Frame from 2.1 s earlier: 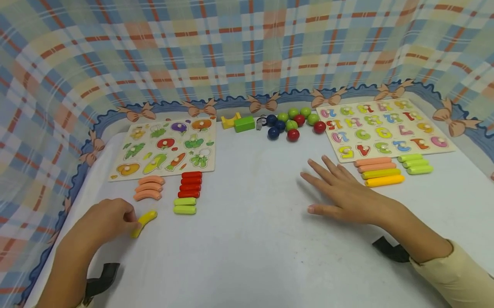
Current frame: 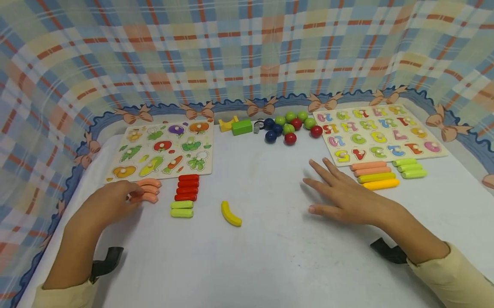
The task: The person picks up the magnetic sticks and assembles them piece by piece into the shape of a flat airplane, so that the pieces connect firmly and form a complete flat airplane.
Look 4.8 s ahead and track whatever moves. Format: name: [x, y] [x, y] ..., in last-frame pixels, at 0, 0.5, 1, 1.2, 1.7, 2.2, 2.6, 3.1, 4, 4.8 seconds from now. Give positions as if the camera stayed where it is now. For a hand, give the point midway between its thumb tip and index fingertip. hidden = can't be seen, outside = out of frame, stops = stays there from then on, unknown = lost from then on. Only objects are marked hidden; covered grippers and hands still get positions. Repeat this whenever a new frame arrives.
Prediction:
pink curved magnetic stick: [147, 197] [151, 202] [230, 184] [235, 187] [237, 188] [235, 190] [234, 191] [250, 181] [246, 187] [243, 187]
left hand: [148, 201] [152, 210] [228, 189] [235, 192] [241, 194] [236, 224] [237, 236] [239, 236] [240, 240] [244, 238]

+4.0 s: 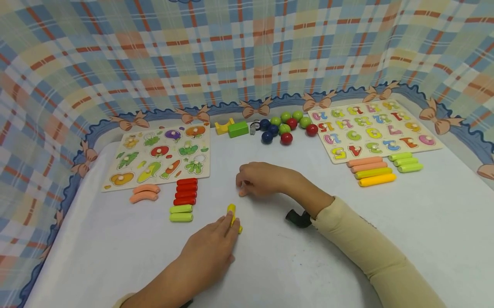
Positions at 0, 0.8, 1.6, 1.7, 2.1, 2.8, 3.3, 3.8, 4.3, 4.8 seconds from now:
pink curved magnetic stick: [243, 188] [241, 188] [236, 193] [236, 192] [232, 194] [230, 192] stops
short light green magnetic stick: [181, 217] [181, 217] [181, 217] [181, 217] [181, 217] [181, 217] [176, 219] [179, 234] [208, 207] [256, 180]
left hand: [239, 241] [244, 239] [243, 237] [242, 237] [240, 241] [254, 290] [253, 288] [249, 299] [238, 264] [235, 250]
right hand: [243, 193] [239, 191] [237, 192] [238, 191] [237, 192] [207, 206] [189, 223] [189, 233] [218, 209] [261, 180]

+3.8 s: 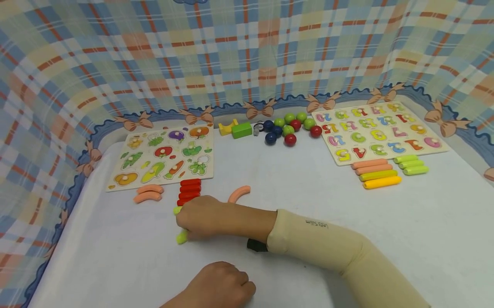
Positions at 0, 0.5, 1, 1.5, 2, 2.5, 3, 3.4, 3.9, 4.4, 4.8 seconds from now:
short light green magnetic stick: [184, 235] [213, 208] [261, 181] [257, 186] [258, 183] [253, 185] [249, 186] [251, 185] stops
short light green magnetic stick: [178, 210] [178, 210] [178, 210] [178, 210] [178, 210] [178, 210] [178, 210] [178, 210] [180, 211] [182, 222] [217, 245]
left hand: [253, 301] [242, 265] [239, 252] [243, 239] [242, 241] [241, 242] [243, 251] [258, 296] [257, 294] [257, 295] [256, 303]
right hand: [193, 234] [222, 210] [265, 181] [260, 188] [254, 179] [256, 187] [248, 183] [209, 203] [192, 214] [195, 218] [228, 239]

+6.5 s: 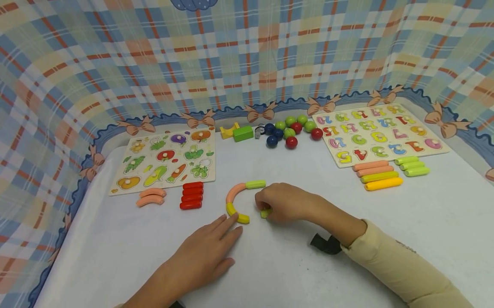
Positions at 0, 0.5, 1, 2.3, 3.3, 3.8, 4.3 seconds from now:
yellow curved magnetic stick: [235, 216] [235, 217] [227, 221] [222, 220] stops
pink curved magnetic stick: [234, 191] [234, 191] [223, 198] stops
short light green magnetic stick: [255, 184] [255, 184] [243, 189] stops
short light green magnetic stick: [266, 213] [256, 220] [253, 222] [249, 221] stops
dark blue magnetic ball: [272, 142] [272, 142] [272, 142] [270, 142] [255, 177] [258, 182] [258, 182]
left hand: [241, 246] [244, 248] [237, 243] [231, 237] unknown
right hand: [266, 214] [255, 222] [259, 223] [266, 145] [250, 184] [287, 143] [289, 146]

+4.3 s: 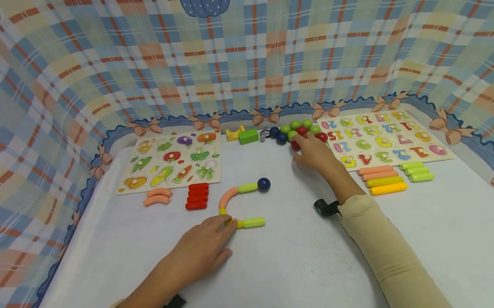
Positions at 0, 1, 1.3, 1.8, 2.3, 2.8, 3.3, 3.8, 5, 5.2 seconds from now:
red magnetic ball: [296, 145] [283, 186] [278, 200] [267, 216] [272, 221] stops
short red magnetic stick: [198, 187] [198, 187] [198, 187] [198, 187] [198, 187] [198, 187] [198, 187] [199, 185] [261, 164] [263, 167]
left hand: [237, 238] [237, 238] [238, 239] [237, 240] [237, 241] [238, 249] unknown
right hand: [294, 149] [295, 166] [277, 211] [263, 224] [267, 226] [251, 191] [206, 188] [206, 190] [259, 159] [262, 162]

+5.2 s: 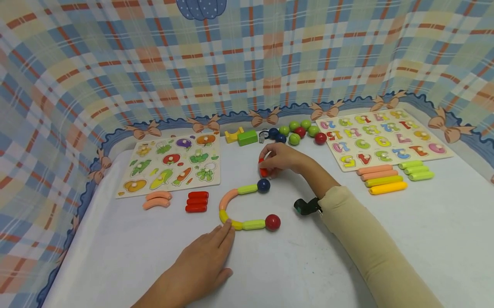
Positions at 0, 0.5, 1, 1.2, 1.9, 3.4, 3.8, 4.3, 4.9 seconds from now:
short red magnetic stick: [198, 195] [198, 195] [198, 195] [198, 195] [196, 195] [291, 237] [283, 247] [277, 241] [277, 243]
right hand: [261, 163] [262, 167] [260, 166] [255, 163] [198, 197] [280, 220] [274, 228] [270, 225] [275, 211]

